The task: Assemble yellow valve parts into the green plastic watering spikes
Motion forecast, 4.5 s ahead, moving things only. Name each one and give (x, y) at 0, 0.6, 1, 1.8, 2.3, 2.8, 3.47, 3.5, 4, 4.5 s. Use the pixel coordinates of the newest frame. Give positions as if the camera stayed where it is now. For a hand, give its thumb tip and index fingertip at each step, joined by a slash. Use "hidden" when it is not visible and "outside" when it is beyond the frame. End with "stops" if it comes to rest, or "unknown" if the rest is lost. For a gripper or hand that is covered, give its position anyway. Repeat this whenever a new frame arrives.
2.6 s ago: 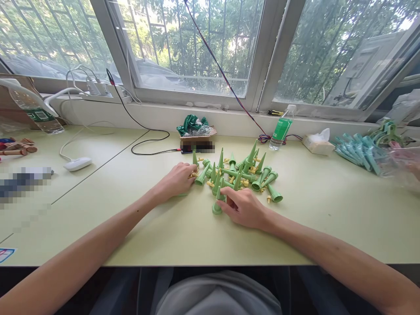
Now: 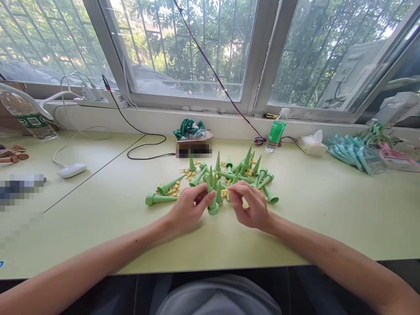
green plastic watering spike: (213, 201) (207, 196) (206, 196) (206, 196) (208, 200) (206, 197) (213, 198) (213, 197) (206, 198) (209, 198)
small yellow valve part: (227, 193) (218, 201) (217, 202) (216, 202) (217, 202) (217, 203) (217, 201) (217, 201) (218, 200) (217, 204)
left hand: (215, 193)/(201, 204) (210, 187)/(199, 199) (210, 187)/(198, 199) (209, 188)/(200, 199) (211, 195)/(204, 202) (210, 189)/(199, 202) (216, 211)/(219, 208) (216, 212)/(220, 207) (211, 192)/(200, 204) (213, 198)/(203, 207)
right hand: (233, 195)/(227, 194) (223, 202)/(217, 202) (222, 201)/(216, 203) (220, 203)/(217, 203) (221, 203)/(221, 205) (218, 208)/(216, 204) (219, 201)/(227, 212) (219, 201)/(226, 212) (218, 205)/(214, 197) (219, 205)/(216, 206)

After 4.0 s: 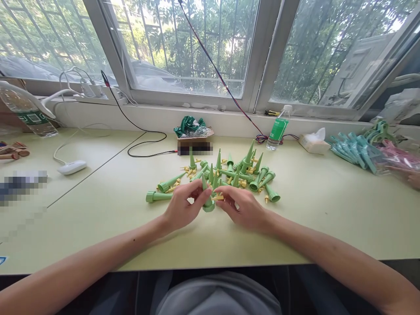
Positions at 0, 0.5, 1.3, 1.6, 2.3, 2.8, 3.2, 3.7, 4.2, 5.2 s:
green plastic watering spike: (207, 196) (209, 196) (212, 197) (212, 197) (210, 194) (216, 199) (217, 209) (218, 206) (218, 198) (215, 199)
left hand: (212, 189)/(200, 201) (214, 195)/(204, 205) (216, 198)/(210, 201) (218, 202)/(211, 204) (214, 194)/(213, 199) (208, 199)/(221, 198) (215, 195)/(204, 212) (218, 204)/(213, 203) (218, 204)/(208, 208) (211, 200)/(207, 213)
right hand: (219, 202)/(215, 195) (220, 203)/(217, 204) (224, 199)/(233, 208) (224, 197)/(232, 208) (220, 202)/(230, 210) (226, 194)/(232, 207) (229, 198)/(229, 205) (228, 200)/(232, 210) (229, 198)/(233, 210) (226, 204)/(223, 207)

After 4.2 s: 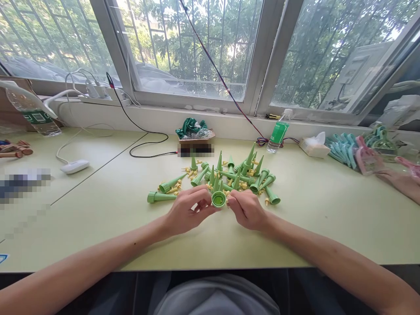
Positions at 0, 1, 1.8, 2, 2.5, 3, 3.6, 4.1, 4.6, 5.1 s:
green plastic watering spike: (219, 199) (216, 200) (218, 206) (222, 202) (218, 212) (220, 206) (221, 201) (217, 206) (220, 199) (221, 201)
left hand: (219, 205)/(209, 210) (212, 201)/(208, 214) (211, 204)/(227, 200) (214, 199)/(215, 195) (218, 204)/(213, 211) (220, 213)/(216, 210) (218, 201)/(209, 216) (215, 195)/(214, 218) (218, 209)/(221, 206) (218, 209)/(223, 201)
right hand: (230, 199)/(234, 211) (227, 206)/(224, 208) (228, 200)/(234, 212) (233, 196)/(236, 208) (229, 202)/(230, 209) (228, 203)/(233, 215) (233, 202)/(232, 210) (228, 211)/(228, 214) (230, 208)/(234, 215) (230, 200)/(238, 213)

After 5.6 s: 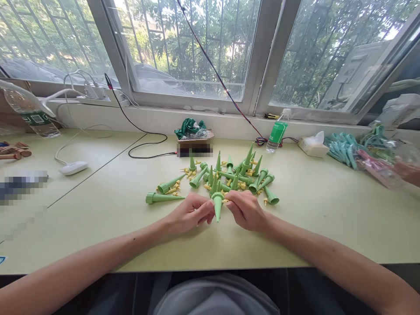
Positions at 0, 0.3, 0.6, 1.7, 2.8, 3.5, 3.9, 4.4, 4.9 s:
green plastic watering spike: (218, 205) (216, 211) (216, 216) (216, 211) (219, 209) (218, 202) stops
left hand: (214, 203)/(215, 224) (215, 201)/(213, 225) (216, 207)/(212, 221) (216, 211)/(220, 209) (216, 209)/(213, 219) (220, 215)/(219, 211) (218, 213)/(220, 209) (222, 213)/(217, 215) (220, 210)/(217, 217)
right hand: (228, 203)/(227, 209) (226, 206)/(225, 211) (225, 207)/(226, 212) (225, 205)/(236, 216) (228, 210)/(226, 216) (226, 203)/(237, 216) (225, 201)/(235, 213) (225, 202)/(236, 215) (225, 206)/(235, 217)

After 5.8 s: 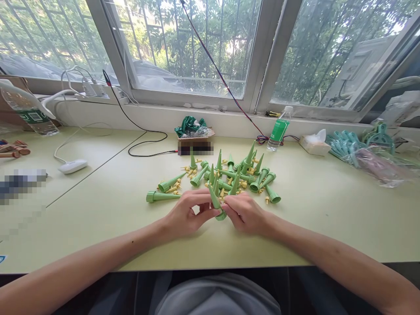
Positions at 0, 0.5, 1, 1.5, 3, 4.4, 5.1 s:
left hand: (221, 210)/(220, 215) (221, 209)/(220, 215) (221, 206)/(221, 212) (221, 206)/(215, 214) (224, 211)/(220, 215) (218, 203)/(215, 203) (218, 213)/(211, 213)
right hand: (224, 207)/(236, 217) (224, 207)/(235, 217) (223, 205)/(236, 215) (221, 214)/(234, 217) (220, 211)/(233, 222) (234, 202)/(236, 211) (236, 191)/(236, 203)

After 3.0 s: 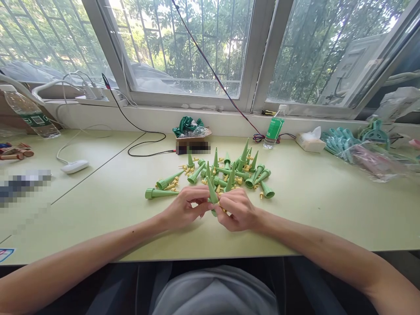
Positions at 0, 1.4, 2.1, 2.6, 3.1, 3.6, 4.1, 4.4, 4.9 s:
left hand: (219, 206)/(216, 210) (214, 199)/(211, 199) (215, 209)/(208, 209) (207, 196)/(195, 201) (185, 168)/(187, 169) (184, 170)/(187, 174) (184, 170)/(185, 173) (184, 171)/(185, 175) (181, 171)/(183, 176)
right hand: (216, 206)/(228, 217) (228, 197)/(231, 206) (230, 187)/(231, 199) (226, 191)/(231, 202) (223, 194)/(229, 205) stops

